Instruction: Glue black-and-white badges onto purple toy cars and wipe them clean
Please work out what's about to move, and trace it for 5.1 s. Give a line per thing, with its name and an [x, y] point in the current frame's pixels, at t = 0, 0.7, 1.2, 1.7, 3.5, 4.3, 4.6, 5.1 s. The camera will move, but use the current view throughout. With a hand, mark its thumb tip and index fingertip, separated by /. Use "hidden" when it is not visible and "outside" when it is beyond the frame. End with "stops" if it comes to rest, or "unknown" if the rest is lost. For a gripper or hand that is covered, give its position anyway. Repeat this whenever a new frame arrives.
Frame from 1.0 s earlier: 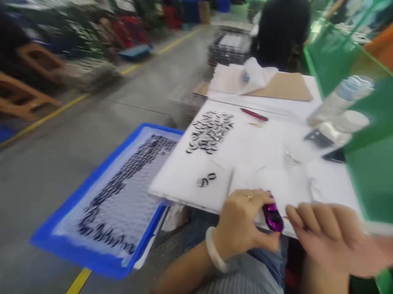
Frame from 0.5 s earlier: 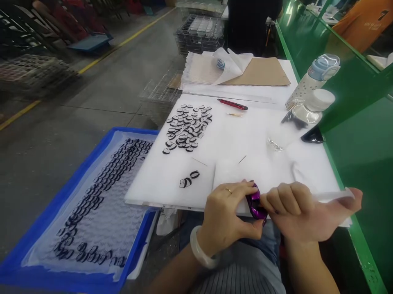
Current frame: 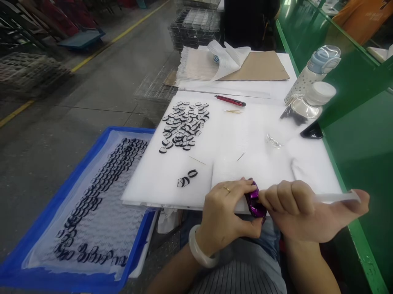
purple toy car: [255, 200] [255, 200] [256, 199] [256, 200] [252, 188] stops
clear glue syringe: [312, 198] [319, 222] [318, 224] [329, 189] [236, 180] stops
small white wiping cloth: [300, 170] [300, 170] [300, 170] hidden [299, 231] [377, 151] [315, 100] [331, 144]
clear bottle with white cap: [299, 115] [299, 115] [299, 115] [299, 115] [299, 115] [299, 115] [299, 117] [358, 122]
black-and-white badge: hidden hidden hidden hidden hidden [241, 241] [229, 248] [234, 227]
left hand: [256, 214]/[257, 189] [256, 214]/[258, 189] [259, 214]/[259, 190] [260, 213]/[258, 191] [229, 229]/[241, 230] [236, 265]/[249, 229] [223, 270]/[233, 232] [233, 236]/[235, 214]
right hand: [389, 195]/[311, 210] [322, 227]/[312, 233] [301, 221]/[312, 238] [334, 189]/[295, 221] [309, 207]/[301, 220] [373, 138]/[369, 141] [312, 99]/[321, 86] [383, 109]/[364, 111]

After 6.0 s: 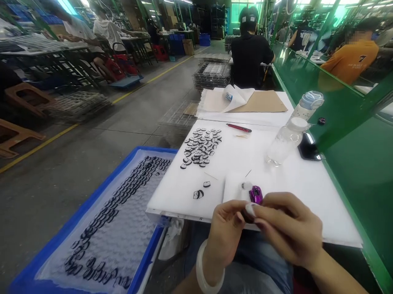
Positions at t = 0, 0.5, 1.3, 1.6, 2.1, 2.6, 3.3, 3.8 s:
purple toy car: [257, 197] [257, 197] [257, 197] [258, 201] [257, 203] [256, 204] [259, 204] [264, 203]
small white wiping cloth: [251, 210] [257, 218] [275, 204] [271, 205] [271, 204] [272, 205] [301, 195] [290, 186]
black-and-white badge: [246, 215] [248, 214] [263, 208] [259, 206] [258, 204] [257, 205] [260, 204] [265, 202]
left hand: [245, 214]/[252, 207] [249, 211]/[253, 207] [262, 211]/[265, 203] [259, 208]/[259, 198] [253, 205]/[258, 197] [256, 213]/[258, 197] [261, 212]/[258, 196] [267, 209]/[264, 197]
right hand: [264, 219]/[252, 217] [269, 225]/[258, 220] [276, 207]/[271, 203] [267, 208]/[265, 204] [267, 205]/[264, 204] [272, 209]/[266, 204] [296, 193]/[295, 188] [277, 208]/[270, 198]

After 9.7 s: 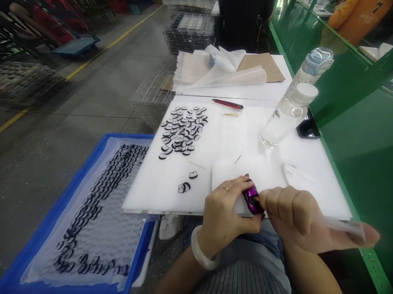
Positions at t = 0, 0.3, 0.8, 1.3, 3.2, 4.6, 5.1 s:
purple toy car: [253, 198] [254, 197] [253, 198] [254, 198] [248, 190] stops
clear glue syringe: [313, 219] [317, 236] [314, 236] [321, 164] [264, 154] stops
small white wiping cloth: [295, 176] [295, 176] [295, 176] hidden [308, 196] [289, 201] [259, 210]
black-and-white badge: hidden hidden hidden hidden [176, 184] [241, 204] [246, 209]
left hand: [254, 210]/[254, 184] [255, 210]/[253, 184] [260, 212]/[254, 185] [257, 210]/[254, 185] [175, 185]/[177, 180] [238, 202]/[245, 195] [246, 211]/[249, 199]
right hand: [382, 234]/[304, 228] [331, 245]/[306, 244] [295, 223]/[301, 247] [310, 146]/[277, 174] [310, 174]/[312, 186] [284, 200]/[284, 201] [263, 214]/[253, 214]

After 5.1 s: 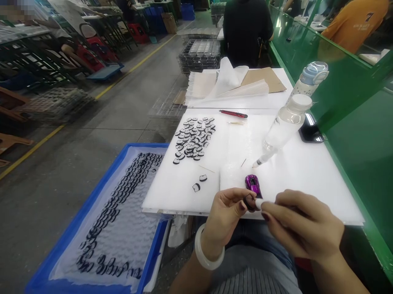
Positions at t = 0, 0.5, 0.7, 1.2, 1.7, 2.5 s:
small white wiping cloth: [262, 204] [298, 203] [279, 198] [270, 197] [269, 197] [281, 189]
black-and-white badge: [251, 203] [253, 205] [255, 197] stops
left hand: [250, 203]/[253, 196] [256, 209]/[255, 196] [251, 200]/[256, 192] [251, 194]/[254, 185] [250, 194]/[254, 186] [254, 204]/[254, 188]
right hand: [266, 207]/[257, 206] [289, 203]/[288, 200] [271, 197]/[268, 195] [264, 196]/[262, 197] [263, 195]/[263, 198] [280, 188]/[279, 187]

